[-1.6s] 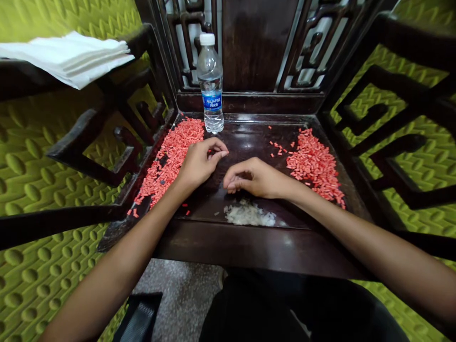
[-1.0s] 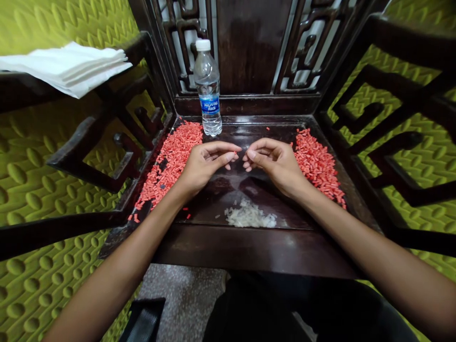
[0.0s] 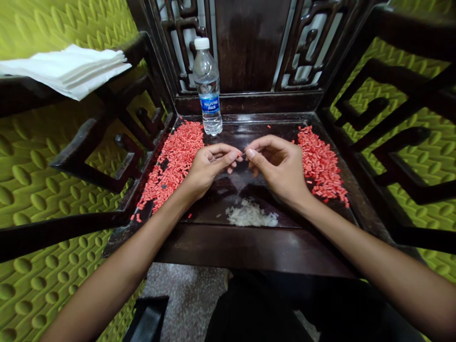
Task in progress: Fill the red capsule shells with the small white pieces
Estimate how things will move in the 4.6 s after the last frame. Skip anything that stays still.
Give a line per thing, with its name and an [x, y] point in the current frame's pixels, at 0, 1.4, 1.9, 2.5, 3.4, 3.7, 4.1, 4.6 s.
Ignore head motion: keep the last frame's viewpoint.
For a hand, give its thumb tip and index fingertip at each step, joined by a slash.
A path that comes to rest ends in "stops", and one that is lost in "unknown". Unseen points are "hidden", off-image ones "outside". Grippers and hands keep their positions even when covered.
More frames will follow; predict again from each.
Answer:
left hand: [244, 154]/[241, 157] [247, 154]/[240, 163] [247, 157]/[241, 164] [250, 161]/[239, 168] [202, 156]/[206, 154] [210, 160]/[210, 158] [211, 157]/[211, 160] [212, 150]/[214, 155]
right hand: [243, 150]/[247, 156] [245, 156]/[243, 161] [245, 157]/[245, 165] [239, 160]/[242, 165] [305, 150]/[302, 147] [278, 161]/[275, 159] [237, 213]/[236, 212] [235, 205]/[239, 208]

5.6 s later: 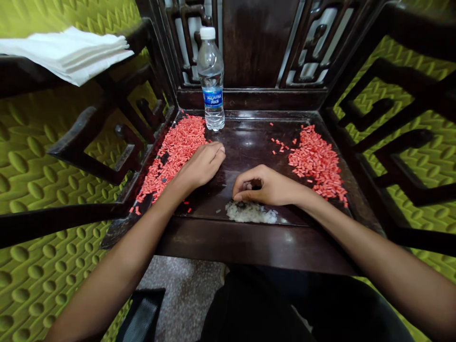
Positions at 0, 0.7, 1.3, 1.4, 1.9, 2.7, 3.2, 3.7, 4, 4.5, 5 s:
small white piece: hidden [244, 163] [244, 161] [245, 160] [245, 160] [248, 151] [247, 152] hidden hidden hidden hidden
left hand: [224, 149]/[217, 161] [247, 163]/[241, 165] [245, 165]/[240, 167] [247, 164]/[239, 166] [252, 163]/[242, 165] [248, 156]/[245, 152] [248, 155]/[243, 152] stops
right hand: [231, 200]/[236, 202] [245, 164]/[244, 168] [240, 165]/[242, 163] [241, 165]/[244, 162] [239, 165]/[244, 161] [246, 153]/[249, 156] [250, 154]/[249, 158] [248, 156]/[247, 160] [245, 156]/[246, 159] [247, 155]/[245, 159] [249, 155]/[247, 159]

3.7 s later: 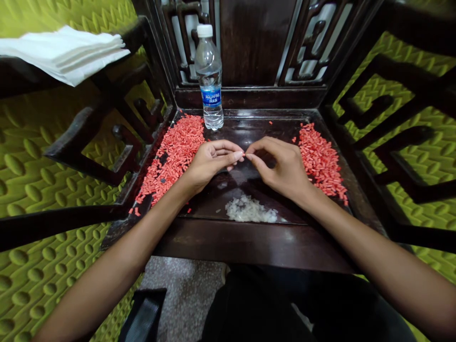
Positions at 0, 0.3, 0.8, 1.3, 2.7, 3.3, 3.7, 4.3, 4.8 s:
left hand: [249, 156]/[243, 155] [249, 155]/[243, 155] [245, 152]/[239, 154] [247, 153]/[240, 155] [250, 157]/[243, 161] [252, 155]/[244, 163] [207, 139]/[208, 137] [206, 162]/[198, 162] [216, 153]/[212, 155]
right hand: [248, 155]/[246, 160] [244, 155]/[246, 158] [247, 155]/[245, 159] [249, 154]/[246, 158] [244, 158]/[243, 162] [243, 157]/[245, 161] [275, 147]/[275, 147] [267, 153]/[270, 154] [233, 204]/[234, 205]

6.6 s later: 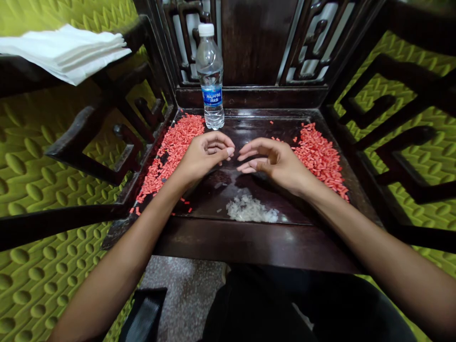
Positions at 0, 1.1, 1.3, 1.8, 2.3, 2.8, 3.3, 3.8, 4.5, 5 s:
small white piece: [219, 210] [219, 210] [219, 210] [219, 210] [219, 210] [217, 209] [222, 203] [230, 204] hidden hidden
right hand: [243, 166]/[243, 154] [237, 196]/[238, 198] [237, 186]/[232, 189] [255, 183]/[238, 195] [245, 185]/[221, 181] [250, 199]/[215, 209] [250, 195]/[221, 205] [247, 197]/[232, 210] [240, 217]/[241, 216] [236, 202]/[242, 205]

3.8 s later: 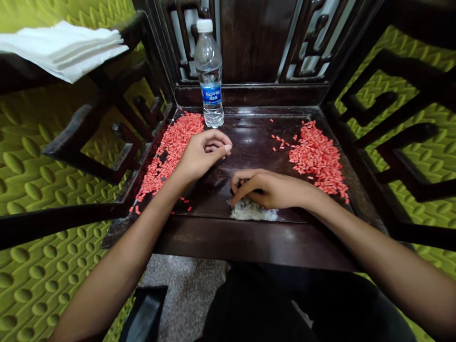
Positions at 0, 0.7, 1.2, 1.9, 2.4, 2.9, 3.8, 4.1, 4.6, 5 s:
red capsule shell: hidden hidden hidden [234, 149] [243, 153] stops
small white piece: hidden hidden hidden [242, 164] [245, 150] [243, 152] hidden hidden hidden hidden
left hand: [233, 149]/[229, 148] [235, 150]/[230, 149] [237, 150]/[229, 147] [240, 149]/[231, 142] [249, 160]/[238, 148] [247, 157]/[240, 151] [250, 157]/[241, 157] [248, 154]/[240, 155] [250, 159]/[242, 158] [251, 160]/[244, 159]
right hand: [247, 195]/[231, 208] [240, 216]/[240, 215] [235, 200]/[242, 204] [239, 165]/[244, 165] [243, 152]/[246, 153] [243, 153]/[243, 157] [246, 156]/[245, 161] [245, 154]/[244, 155] [243, 157]/[243, 160] [242, 161]/[246, 160]

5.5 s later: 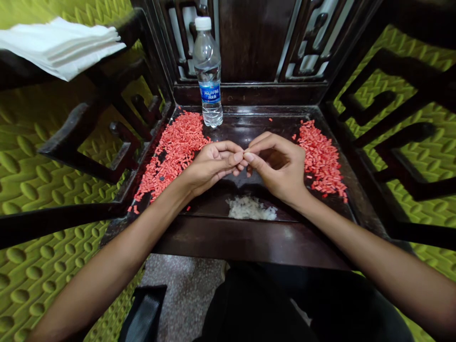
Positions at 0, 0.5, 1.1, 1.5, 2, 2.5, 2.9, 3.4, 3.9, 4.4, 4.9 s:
red capsule shell: hidden hidden hidden hidden hidden hidden hidden [231, 155] [236, 155] [242, 159] [241, 160]
left hand: [250, 158]/[243, 158] [253, 156]/[243, 156] [251, 154]/[240, 156] [243, 140]/[237, 147] [198, 151]/[200, 152] [197, 152]/[195, 157] [208, 147]/[204, 154] [236, 156]/[228, 153] [243, 157]/[234, 151] [245, 161]/[241, 162] [246, 162]/[241, 163]
right hand: [248, 159]/[248, 161] [252, 158]/[252, 161] [247, 157]/[251, 161] [244, 146]/[252, 149] [305, 143]/[305, 141] [239, 202]/[236, 202] [241, 194]/[240, 200] [235, 202]/[238, 205] [230, 185]/[235, 189] [238, 159]/[245, 167] [241, 163]/[239, 168]

